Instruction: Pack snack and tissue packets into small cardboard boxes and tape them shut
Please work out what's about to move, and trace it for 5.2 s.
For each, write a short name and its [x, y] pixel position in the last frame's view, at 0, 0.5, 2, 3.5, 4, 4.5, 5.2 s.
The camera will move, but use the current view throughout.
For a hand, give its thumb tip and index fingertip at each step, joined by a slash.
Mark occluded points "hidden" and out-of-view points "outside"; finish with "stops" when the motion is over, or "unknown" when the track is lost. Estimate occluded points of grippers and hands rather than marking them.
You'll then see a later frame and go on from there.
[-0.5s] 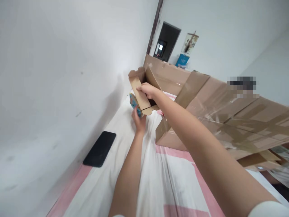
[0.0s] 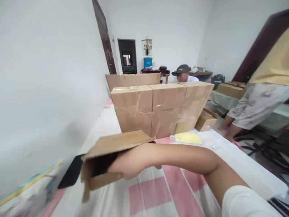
small brown cardboard box: hidden [160, 195] [153, 179] hidden hidden [147, 181] [153, 192]
blue printed packet: [116, 134] [135, 158] hidden hidden hidden hidden hidden

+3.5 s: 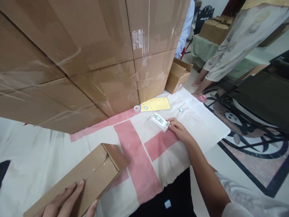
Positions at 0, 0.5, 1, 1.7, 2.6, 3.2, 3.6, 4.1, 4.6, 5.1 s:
small brown cardboard box: hidden hidden [71, 195] [78, 209] hidden hidden hidden [50, 215] [58, 206] [63, 205]
strip of clear tape: hidden hidden hidden hidden outside outside outside [58, 206] [54, 205] [57, 207]
right hand: [168, 124]/[175, 130] [168, 125]/[169, 129] [168, 126]/[169, 130] [167, 129]/[171, 132] outside unknown

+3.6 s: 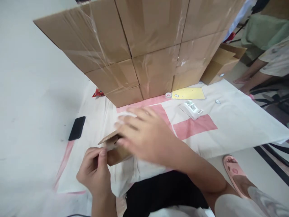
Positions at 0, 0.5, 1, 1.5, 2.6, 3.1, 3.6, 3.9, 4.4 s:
small brown cardboard box: [116, 148] [127, 134] [128, 133] [128, 136] [130, 137] [130, 137] [124, 140] [128, 137] [128, 136]
strip of clear tape: [105, 146] [122, 139] [119, 138] [120, 141] [96, 170] [104, 173] [100, 153] [118, 146] [120, 143]
left hand: [106, 148]/[107, 151] [120, 139]/[119, 142] [118, 138]/[116, 142] [122, 140]/[119, 142] [90, 167]/[96, 176] [93, 165]/[99, 173] [90, 152]/[97, 155] [115, 143]/[116, 148] [120, 139]/[110, 129]
right hand: [128, 135]/[122, 127] [135, 135]/[128, 125] [135, 134]/[129, 125] [135, 135]/[129, 126] [115, 166]/[104, 159] [108, 181]/[113, 164] [130, 137]/[122, 126] [130, 141]/[125, 130] [130, 141]/[125, 131]

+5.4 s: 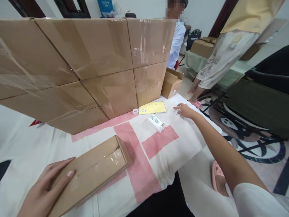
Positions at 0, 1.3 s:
small brown cardboard box: [90, 174] [95, 178]
small blue-edged white sticker: [177, 112] [124, 162]
left hand: [72, 170]/[73, 162] [65, 175]/[66, 168]
right hand: [178, 112]/[173, 110] [121, 154]/[116, 149]

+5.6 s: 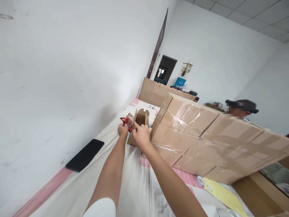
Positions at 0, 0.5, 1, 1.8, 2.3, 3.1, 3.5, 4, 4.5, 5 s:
small brown cardboard box: [140, 125] [155, 193] outside outside outside outside outside outside outside outside
red snack packet: [128, 122] [105, 213] outside outside outside outside outside hidden hidden hidden
left hand: [128, 120]/[126, 120] [97, 215]/outside unknown
right hand: [135, 128]/[134, 122] outside/[155, 210] outside outside outside outside outside outside outside outside

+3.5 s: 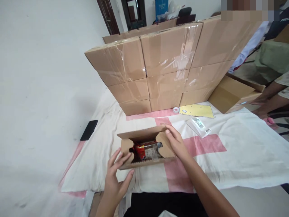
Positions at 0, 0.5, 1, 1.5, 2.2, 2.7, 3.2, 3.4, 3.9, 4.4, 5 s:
small brown cardboard box: [146, 148] [142, 151] [148, 151] [148, 150] [148, 150] [147, 149] [147, 148] [147, 148] [146, 146] [153, 139] [154, 141]
left hand: [130, 167]/[126, 161] [137, 162]/[140, 147] [153, 168]/[154, 150] [152, 163]/[153, 146] [151, 160]/[152, 146] [152, 159]/[153, 144] [152, 158]/[153, 142] [152, 159]/[152, 142] [152, 157]/[153, 141] [156, 151]/[157, 137] [155, 159]/[159, 149]
right hand: [166, 130]/[160, 127] [165, 155]/[156, 147] [207, 125]/[207, 129] [201, 123]/[206, 129] [210, 126]/[212, 132] [213, 129]/[213, 134] [212, 130]/[216, 136] [212, 130]/[216, 136] [210, 130]/[214, 136] [209, 133]/[217, 141] [201, 173]/[204, 176]

